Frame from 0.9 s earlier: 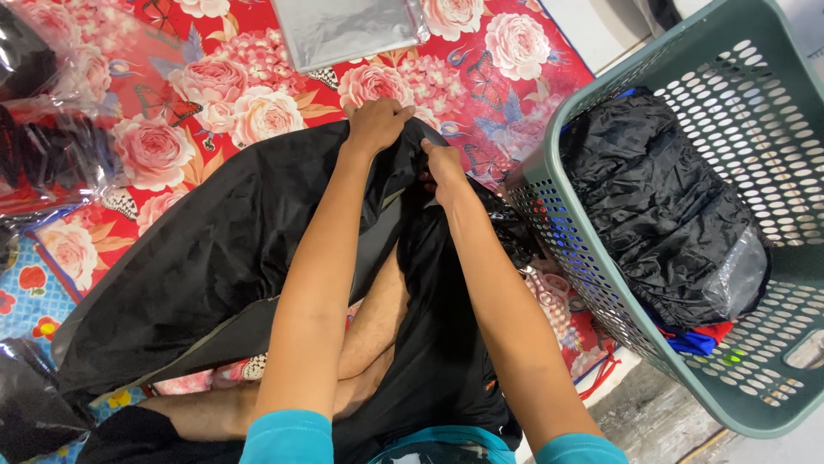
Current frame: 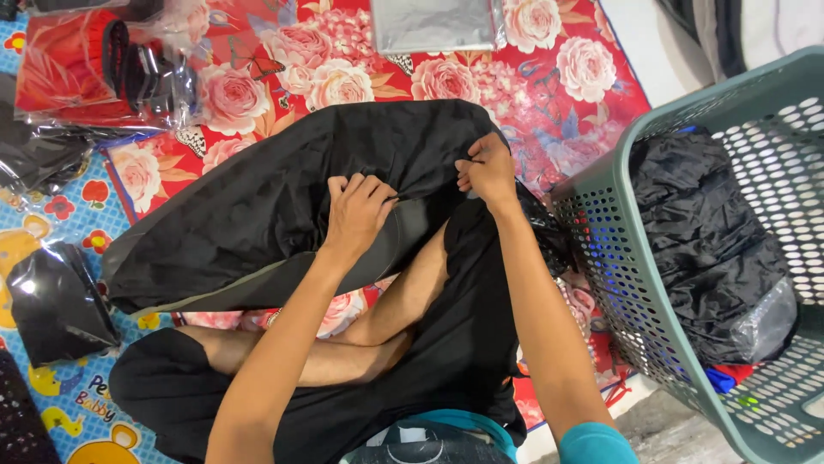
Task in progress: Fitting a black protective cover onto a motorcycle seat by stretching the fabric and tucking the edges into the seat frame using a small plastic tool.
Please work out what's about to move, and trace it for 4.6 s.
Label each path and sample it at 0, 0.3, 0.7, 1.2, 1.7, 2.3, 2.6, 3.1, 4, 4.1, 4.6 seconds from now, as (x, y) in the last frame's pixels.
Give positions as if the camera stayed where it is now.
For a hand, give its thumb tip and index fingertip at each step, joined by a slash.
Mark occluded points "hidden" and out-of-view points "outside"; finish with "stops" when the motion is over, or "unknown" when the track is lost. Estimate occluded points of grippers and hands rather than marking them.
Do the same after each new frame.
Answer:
black fabric seat cover with olive trim: (315, 191) (307, 192) (304, 191) (280, 201) (271, 196) (265, 197) (270, 190) (277, 201) (292, 191) (291, 193) (268, 206)
left hand: (396, 196)/(391, 192) (394, 197)/(392, 194) (386, 207)/(392, 198) (153, 215)/(144, 210) (173, 200)/(171, 197) (129, 263)/(124, 274) (104, 279)/(117, 283) (136, 304)/(135, 292) (125, 288)/(124, 292) (125, 286)/(124, 293) (107, 303)/(93, 295)
right hand: (461, 160)/(471, 154) (463, 153)/(473, 147) (453, 159)/(468, 154) (272, 277)/(276, 268) (221, 294)/(202, 280) (244, 222)/(238, 191) (266, 217)/(258, 180) (316, 165)/(331, 123) (424, 122)/(452, 102) (423, 121)/(451, 100) (194, 233)/(200, 190)

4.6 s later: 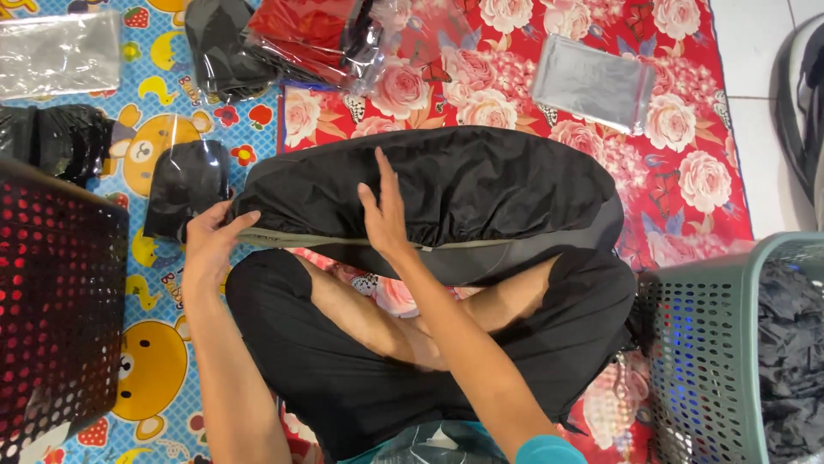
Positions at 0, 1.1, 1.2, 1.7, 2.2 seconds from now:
black fabric seat cover with olive trim: (422, 184) (495, 176) (498, 184) (496, 184) (495, 165)
left hand: (262, 211)/(245, 200) (448, 250)/(444, 220) (435, 248)/(432, 216) (415, 239)/(417, 210) (436, 214)/(429, 206)
right hand: (364, 182)/(380, 150) (565, 176)/(563, 182) (571, 176)/(569, 181) (574, 170)/(582, 173) (467, 186)/(470, 199)

